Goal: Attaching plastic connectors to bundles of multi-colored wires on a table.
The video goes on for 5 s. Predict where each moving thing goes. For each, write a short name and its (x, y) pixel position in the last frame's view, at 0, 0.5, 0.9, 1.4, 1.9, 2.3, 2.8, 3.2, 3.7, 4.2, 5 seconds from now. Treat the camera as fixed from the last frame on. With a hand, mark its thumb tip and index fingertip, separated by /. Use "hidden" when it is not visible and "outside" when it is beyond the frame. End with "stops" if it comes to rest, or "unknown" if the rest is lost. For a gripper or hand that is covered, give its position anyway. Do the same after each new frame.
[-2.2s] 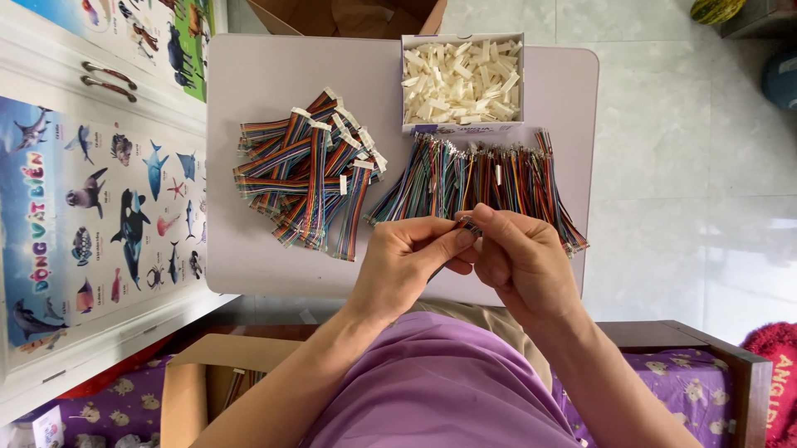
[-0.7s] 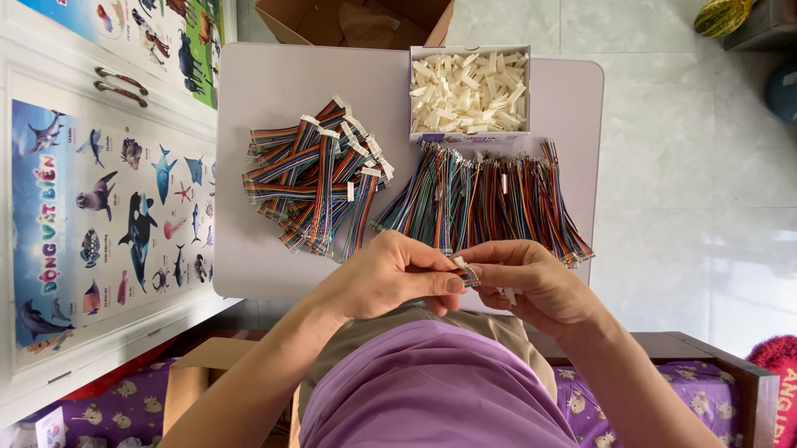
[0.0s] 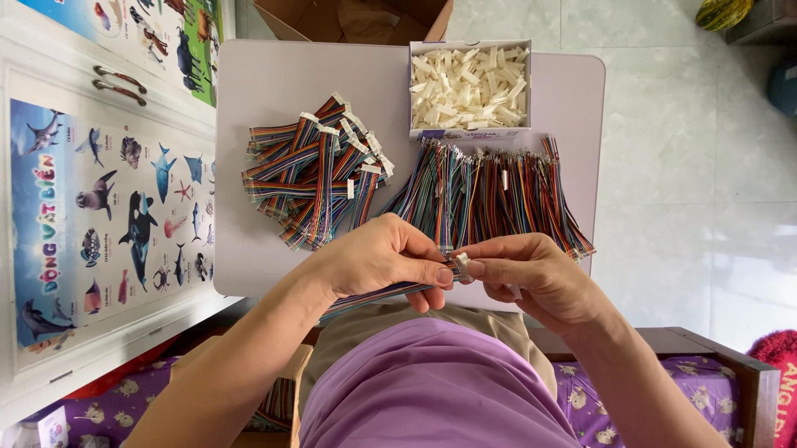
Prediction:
rainbow ribbon cable: (389, 292) (396, 288) (399, 286) (394, 283) (397, 265) (338, 192) stops
rainbow ribbon cable: hidden hidden hidden hidden hidden (499, 213) (497, 223) (483, 218) (468, 226) (492, 207) (461, 222)
white plastic connector: (462, 259) (456, 250) (455, 260) (449, 259) (452, 245) (339, 141) stops
handful of white plastic connectors: (505, 275) (503, 263) (503, 264) (494, 262) hidden hidden hidden hidden hidden hidden hidden
left hand: (448, 275)/(448, 287) (449, 268)/(448, 276) (445, 277)/(440, 288) (443, 269)/(435, 282) (441, 257)/(427, 263) (394, 184)/(374, 142) (484, 245)/(489, 263) (477, 236)/(489, 243) (470, 228)/(484, 218) (472, 218)/(474, 216) (470, 233)/(481, 232)
right hand: (479, 264)/(464, 257) (462, 258)/(455, 251) (459, 269)/(455, 260) (453, 267)/(448, 258) (463, 248)/(456, 244) (482, 266)/(511, 256) (527, 258)/(521, 266) (495, 250)/(486, 270) (532, 250)/(539, 278) (475, 267)/(469, 289) (472, 287)/(487, 306)

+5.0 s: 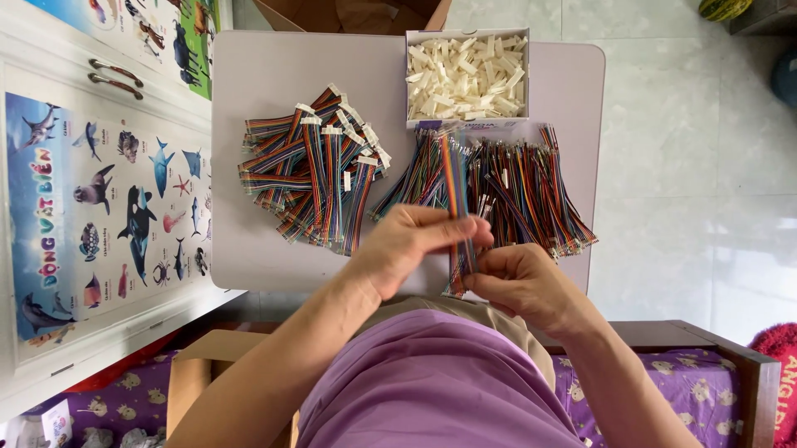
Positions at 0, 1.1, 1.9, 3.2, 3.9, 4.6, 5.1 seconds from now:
rainbow ribbon cable: (457, 212) (431, 267) (395, 265) (419, 287) (395, 289) (390, 283) (394, 274)
white plastic connector: hidden hidden (473, 234) (462, 251) (471, 258) (463, 247) (453, 248)
handful of white plastic connectors: hidden hidden (495, 248) (505, 286) (511, 280) (520, 252) (507, 252)
left hand: (465, 222)/(477, 222) (471, 227)/(481, 233) (439, 222)/(453, 226) (461, 270)/(465, 283) (457, 273)/(454, 286) (459, 268)/(454, 276) (449, 262)/(454, 270)
right hand: (468, 277)/(484, 296) (481, 198)/(457, 207) (500, 206)/(466, 189) (484, 254)/(461, 247) (490, 260)/(471, 246) (473, 259)/(464, 246) (462, 258)/(458, 247)

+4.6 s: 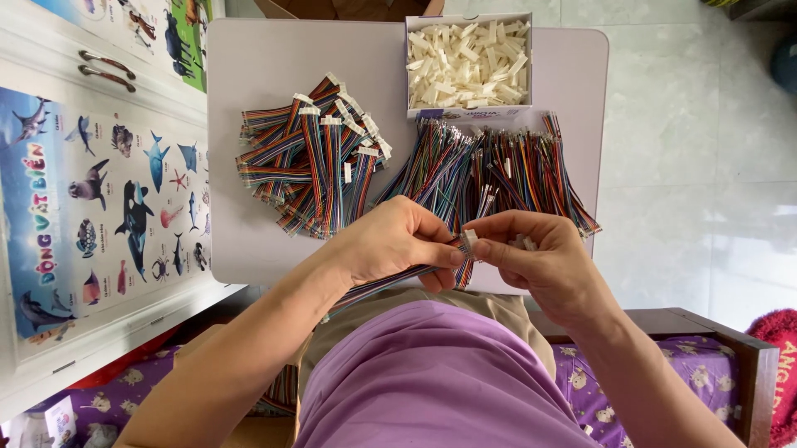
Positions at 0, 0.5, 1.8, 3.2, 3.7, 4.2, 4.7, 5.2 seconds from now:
rainbow ribbon cable: (396, 276) (400, 267) (325, 198) (301, 169) stops
rainbow ribbon cable: hidden hidden hidden (463, 215) (459, 273) (454, 277) (429, 261) (417, 279)
white plastic connector: (471, 239) (461, 239) (382, 152) (334, 125) stops
white plastic connector: hidden hidden hidden hidden hidden hidden (518, 230) (480, 237)
handful of white plastic connectors: (526, 243) (512, 243) hidden hidden hidden hidden (517, 244) (504, 270)
left hand: (464, 259)/(458, 268) (453, 254)/(458, 261) (391, 172)/(390, 169) (468, 182)/(481, 188) (500, 228)/(508, 234) (493, 230)/(505, 234) (469, 215)/(479, 221) (462, 247)/(476, 252)
right hand: (478, 250)/(468, 237) (466, 249)/(462, 239) (503, 214)/(495, 226) (480, 291)/(464, 304) (513, 192)/(486, 202) (515, 198)/(492, 215) (529, 195)/(492, 174) (488, 230)/(473, 232)

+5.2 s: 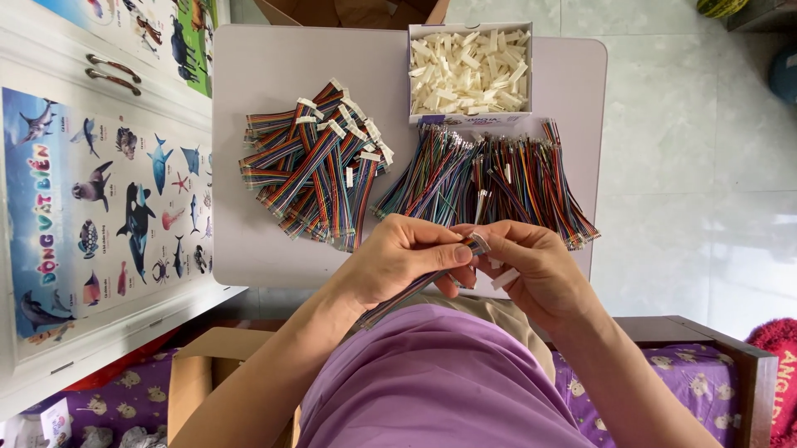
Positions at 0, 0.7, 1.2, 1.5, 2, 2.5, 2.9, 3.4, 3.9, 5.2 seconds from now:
rainbow ribbon cable: (417, 281) (394, 285) (393, 278) (393, 280) (393, 281) (397, 273) (401, 277) (396, 246) (394, 245) (321, 179)
white plastic connector: (479, 240) (462, 247) (468, 246) (467, 246) (462, 240) (455, 247) (456, 251) (472, 228) (468, 226) (354, 135)
left hand: (462, 250)/(475, 255) (448, 264)/(448, 280) (452, 259)/(450, 276) (451, 258)/(451, 273) (450, 261)/(449, 268) (446, 263)/(445, 272) (447, 262)/(440, 276) (461, 266)/(440, 240) (448, 251)/(446, 239) (467, 276)/(447, 274)
right hand: (487, 233)/(473, 236) (479, 247)/(458, 238) (484, 246)/(470, 240) (480, 249)/(466, 240) (468, 247)/(459, 238) (459, 256)/(452, 252) (459, 256)/(453, 248) (476, 236)/(469, 230) (478, 227)/(470, 224) (474, 295)/(482, 288)

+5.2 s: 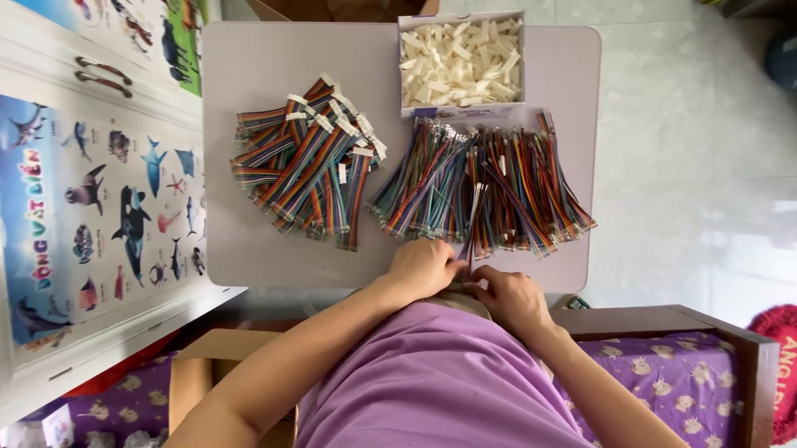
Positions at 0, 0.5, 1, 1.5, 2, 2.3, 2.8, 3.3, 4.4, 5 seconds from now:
rainbow ribbon cable: (471, 233) (445, 200) (452, 173) (428, 223) (417, 273) (418, 274) (405, 263) (407, 275) (388, 276) (387, 273)
white plastic connector: hidden hidden hidden hidden hidden hidden hidden (482, 221) (466, 240) (463, 238)
handful of white plastic connectors: hidden (488, 278) (493, 237) hidden hidden hidden hidden hidden hidden hidden
left hand: (465, 268)/(445, 267) (444, 238)/(447, 246) (446, 228)/(473, 227) (422, 162)/(440, 161) (457, 222)/(467, 228) (456, 225)/(464, 231) (443, 216)/(457, 224) (451, 242)/(463, 251) (453, 255)/(445, 273) (449, 254)/(444, 264)
right hand: (472, 288)/(480, 281) (485, 268)/(481, 264) (472, 233)/(470, 240) (451, 282)/(450, 285) (481, 178)/(452, 208) (482, 183)/(475, 219) (484, 184)/(448, 198) (487, 220)/(471, 216) (485, 239)/(462, 232) (471, 239)/(462, 233)

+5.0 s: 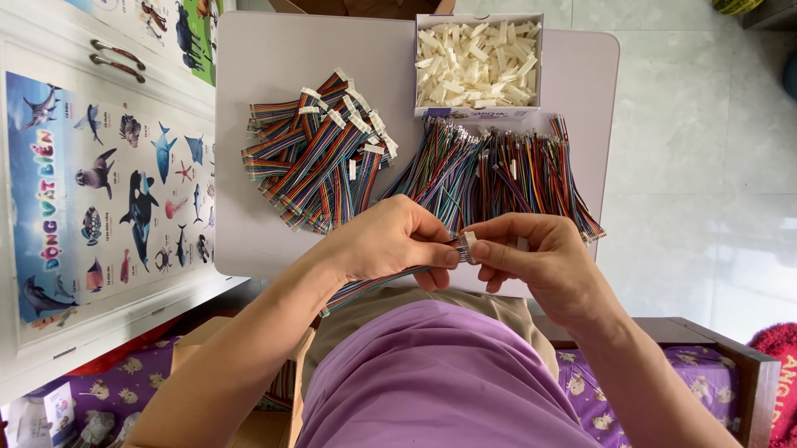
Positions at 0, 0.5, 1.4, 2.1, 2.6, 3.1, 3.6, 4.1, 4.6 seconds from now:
rainbow ribbon cable: (394, 274) (395, 273) (397, 265) (398, 271) (396, 260) (387, 257) (388, 257) (399, 240) (371, 214)
white plastic connector: (471, 243) (470, 245) (471, 229) (474, 238) (467, 231) (467, 235) (465, 228) (472, 210) (428, 177)
left hand: (456, 258)/(450, 268) (456, 257)/(453, 266) (445, 233)/(446, 228) (444, 239)/(442, 250) (447, 238)/(439, 245) (447, 242)/(444, 243) (452, 239)/(437, 243) (449, 237)/(431, 238) (422, 192)/(414, 204)
right hand: (479, 244)/(470, 238) (474, 252)/(466, 244) (481, 233)/(467, 226) (477, 247)/(469, 241) (472, 239)/(467, 231) (470, 243)/(465, 239) (468, 236)/(461, 233) (483, 217)/(474, 214) (499, 203)/(486, 200)

